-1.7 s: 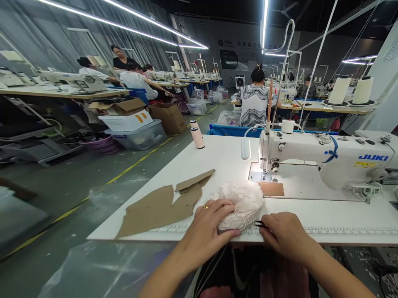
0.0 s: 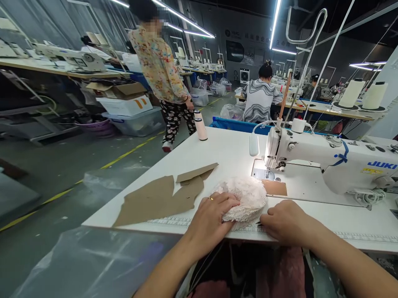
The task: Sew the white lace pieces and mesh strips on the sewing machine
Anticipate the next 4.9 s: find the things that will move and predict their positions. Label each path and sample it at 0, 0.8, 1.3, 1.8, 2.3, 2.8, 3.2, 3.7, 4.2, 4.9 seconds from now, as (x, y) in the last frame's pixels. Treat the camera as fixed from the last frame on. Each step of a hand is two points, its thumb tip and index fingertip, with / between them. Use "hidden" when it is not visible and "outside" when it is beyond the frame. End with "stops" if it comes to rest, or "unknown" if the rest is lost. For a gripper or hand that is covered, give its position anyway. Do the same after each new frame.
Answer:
stack of white lace pieces: (244, 199) (243, 199) (243, 198) (244, 199) (243, 198) (246, 197) (245, 195) (244, 193) (239, 201) (231, 202)
orange thread snips: (261, 223) (255, 226) (254, 226) (254, 225) (249, 215) (254, 214) (258, 214) (251, 210) (291, 206) (304, 207)
left hand: (228, 217)/(240, 210) (227, 218)/(239, 210) (230, 220)/(239, 211) (224, 213)/(238, 207) (236, 224)/(238, 205) (232, 215)/(237, 204) (232, 211)/(237, 201) (240, 210)/(236, 206) (235, 228)/(238, 207) (234, 188)/(225, 183)
right hand: (268, 224)/(270, 227) (263, 228)/(263, 229) (260, 244)/(262, 244) (258, 229)/(262, 228) (250, 217)/(253, 217) (260, 223)/(263, 224) (263, 216)/(265, 217) (254, 215)/(254, 215) (296, 209)/(295, 210) (240, 225)/(229, 212)

